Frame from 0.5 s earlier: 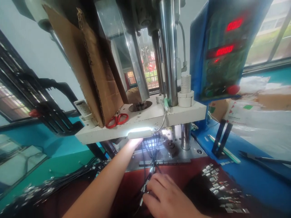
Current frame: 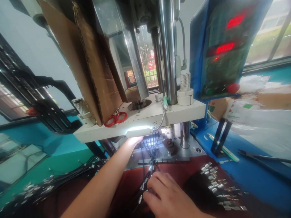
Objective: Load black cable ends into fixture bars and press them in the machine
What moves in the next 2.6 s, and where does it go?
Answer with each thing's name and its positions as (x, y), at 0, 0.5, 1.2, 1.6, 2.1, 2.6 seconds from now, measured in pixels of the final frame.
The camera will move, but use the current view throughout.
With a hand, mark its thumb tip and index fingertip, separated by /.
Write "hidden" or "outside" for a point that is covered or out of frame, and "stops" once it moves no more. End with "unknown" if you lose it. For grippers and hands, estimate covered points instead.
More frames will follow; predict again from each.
right hand: (148, 199)/(150, 199) (152, 194)/(151, 194) (156, 192)/(153, 194) (155, 192)/(153, 193) (161, 138)/(158, 135) (159, 137)/(158, 133)

